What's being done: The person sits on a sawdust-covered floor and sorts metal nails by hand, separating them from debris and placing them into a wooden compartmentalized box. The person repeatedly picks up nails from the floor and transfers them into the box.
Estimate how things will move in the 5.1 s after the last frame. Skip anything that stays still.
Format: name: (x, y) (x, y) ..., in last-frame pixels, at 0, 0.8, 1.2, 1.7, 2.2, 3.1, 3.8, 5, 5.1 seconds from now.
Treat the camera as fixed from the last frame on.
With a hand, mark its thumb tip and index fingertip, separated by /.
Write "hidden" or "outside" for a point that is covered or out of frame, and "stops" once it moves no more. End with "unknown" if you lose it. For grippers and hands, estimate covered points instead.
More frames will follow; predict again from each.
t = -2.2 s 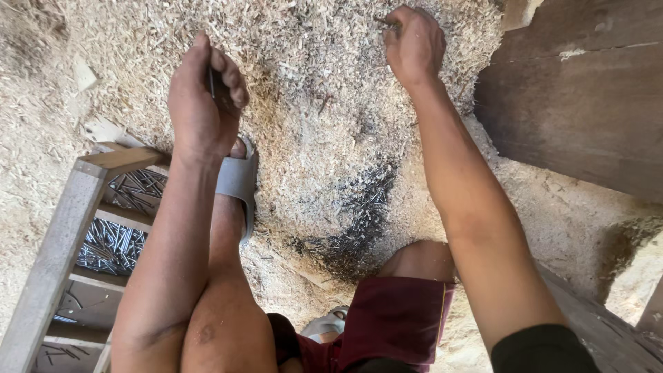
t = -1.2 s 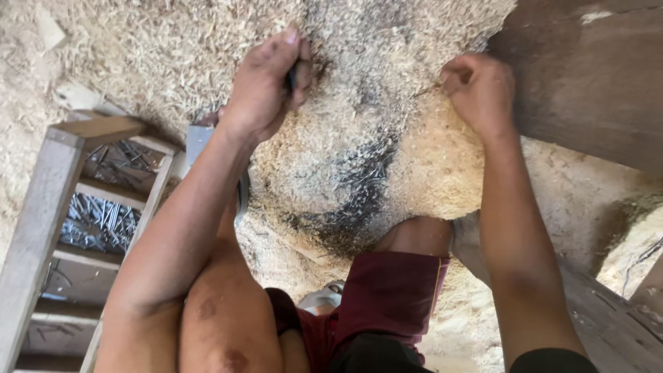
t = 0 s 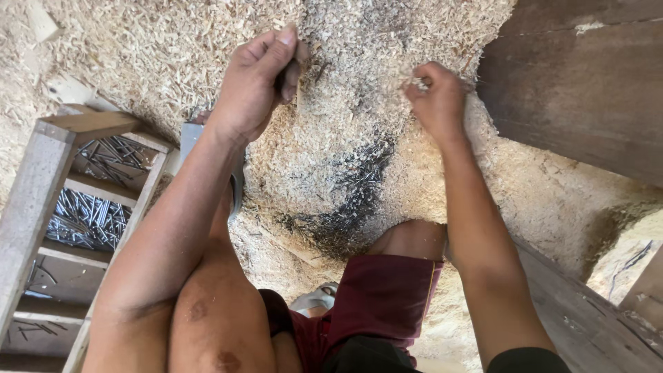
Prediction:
small bunch of metal nails: (281, 79) (286, 54) (278, 43) (218, 73) (209, 66) (228, 43) (240, 43) (235, 98) (193, 144)
clump of wood shavings: (423, 84) (395, 48) (406, 21) (378, 19) (316, 57) outside hidden hidden hidden
left hand: (289, 37)/(304, 63) (279, 3)/(299, 8) outside (215, 27)/(233, 45) (270, 61)/(277, 46) (242, 9)/(253, 13) (259, 9)/(265, 13) (290, 81)/(292, 85) (247, 120)/(250, 116)
right hand: (405, 88)/(411, 80) (412, 64)/(401, 26) (406, 9)/outside outside (325, 65)/(312, 45) outside (393, 4)/(395, 4) (429, 47)/(421, 55) (444, 59)/(433, 61)

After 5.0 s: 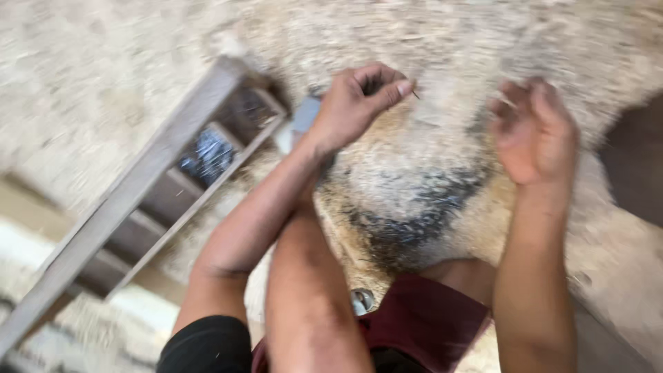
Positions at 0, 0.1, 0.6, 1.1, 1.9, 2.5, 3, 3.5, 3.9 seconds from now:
small bunch of metal nails: (375, 85) (330, 111) (159, 239) (129, 266) (82, 241) (77, 234) (77, 234) hidden hidden
single metal nail: hidden hidden (486, 133) (465, 150) (469, 161) (488, 158) hidden hidden hidden
left hand: (410, 87)/(406, 92) (360, 110)/(360, 109) (182, 204)/(187, 201) (151, 212)/(162, 204) (98, 197)/(110, 189) (94, 218)/(110, 215) (132, 211)/(126, 211) (146, 187)/(152, 186) (147, 196)/(155, 198)
right hand: (545, 92)/(534, 98) (556, 107)/(543, 107) (484, 144)/(479, 145) (467, 158)/(458, 160) (472, 167)/(459, 162) (489, 163)/(476, 158) (374, 197)/(370, 188) (235, 174)/(229, 179) (232, 173)/(225, 175)

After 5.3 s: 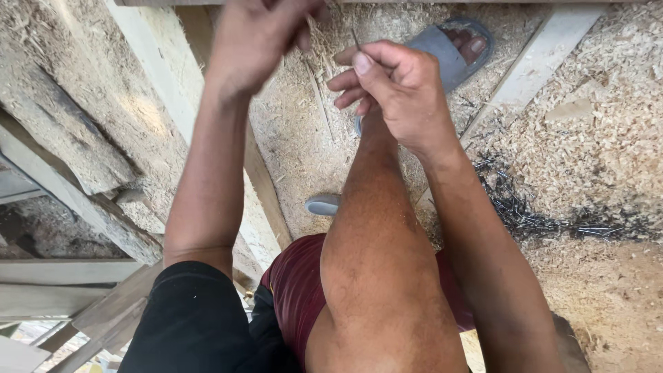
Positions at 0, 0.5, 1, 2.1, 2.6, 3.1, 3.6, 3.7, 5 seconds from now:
single metal nail: (355, 40) (406, 46) (458, 52) outside hidden hidden hidden hidden hidden
right hand: (362, 62)/(343, 60) (488, 85)/(463, 89) (449, 68)/(431, 57) (485, 0)/outside outside outside outside outside (498, 13)/(489, 9)

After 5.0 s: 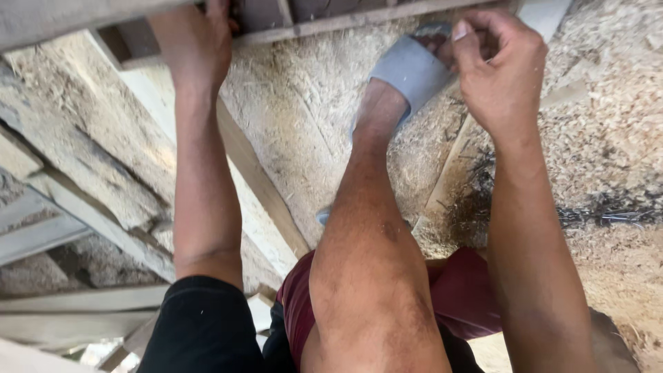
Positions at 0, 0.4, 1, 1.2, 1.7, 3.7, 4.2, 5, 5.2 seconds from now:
left hand: outside/(224, 5) outside/(241, 0) outside outside (464, 20)/outside outside outside outside outside
right hand: (464, 34)/(455, 30) (451, 54)/(444, 52) (448, 63)/(443, 60) (446, 66)/(441, 60) (477, 101)/(471, 93) (480, 296)/(472, 287) outside outside outside

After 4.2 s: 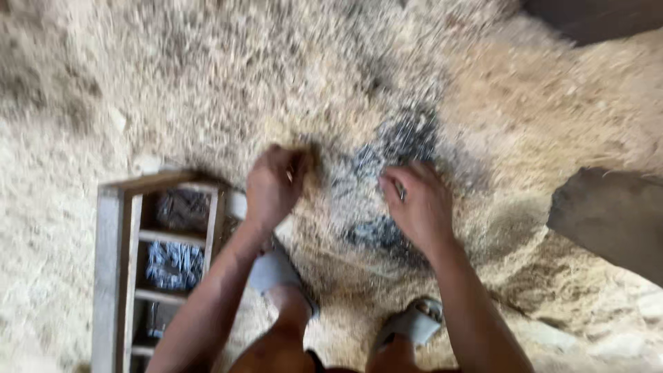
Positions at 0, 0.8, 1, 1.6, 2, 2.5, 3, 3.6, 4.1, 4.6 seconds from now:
handful of shiny nails: hidden hidden (384, 174) (339, 179) (368, 195) (334, 188) (402, 175) (437, 175) (420, 197) (376, 192)
left hand: (308, 168)/(307, 155) (312, 172)/(309, 159) (319, 170)/(311, 169) (288, 171)/(286, 171) (299, 171)/(305, 164) (302, 169)/(303, 160) (279, 177)/(288, 166) (362, 204)/(359, 198) (360, 198)/(357, 199) (339, 168)/(352, 175)
right hand: (385, 186)/(388, 183) (359, 177)/(364, 176) (390, 197)/(387, 165) (334, 181)/(338, 181) (374, 183)/(374, 176) (335, 189)/(337, 190) (398, 183)/(397, 158) (439, 186)/(427, 181) (411, 199)/(407, 205) (392, 205)/(378, 189)

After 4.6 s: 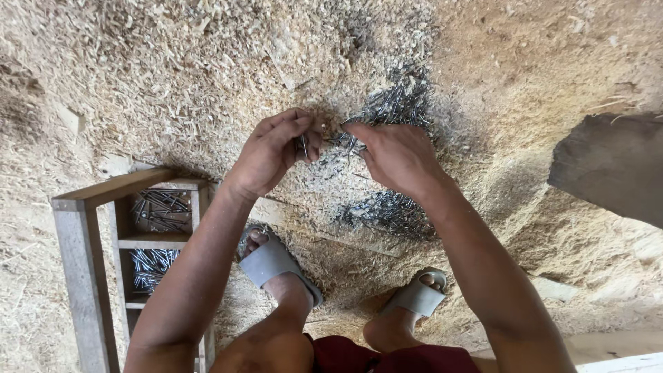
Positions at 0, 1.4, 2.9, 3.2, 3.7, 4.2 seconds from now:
handful of shiny nails: (350, 137) hidden (401, 177) (412, 175) (393, 197) (305, 209)
left hand: (303, 120)/(319, 125) (435, 182)/(439, 153) (424, 265)/(473, 201) (283, 144)/(357, 92) (370, 154)/(416, 152) (278, 165)/(334, 153)
right hand: (371, 148)/(351, 133) (428, 141)/(404, 148) (442, 171)/(411, 141) (443, 133)/(420, 133) (557, 223)/(460, 175) (463, 241)/(384, 152)

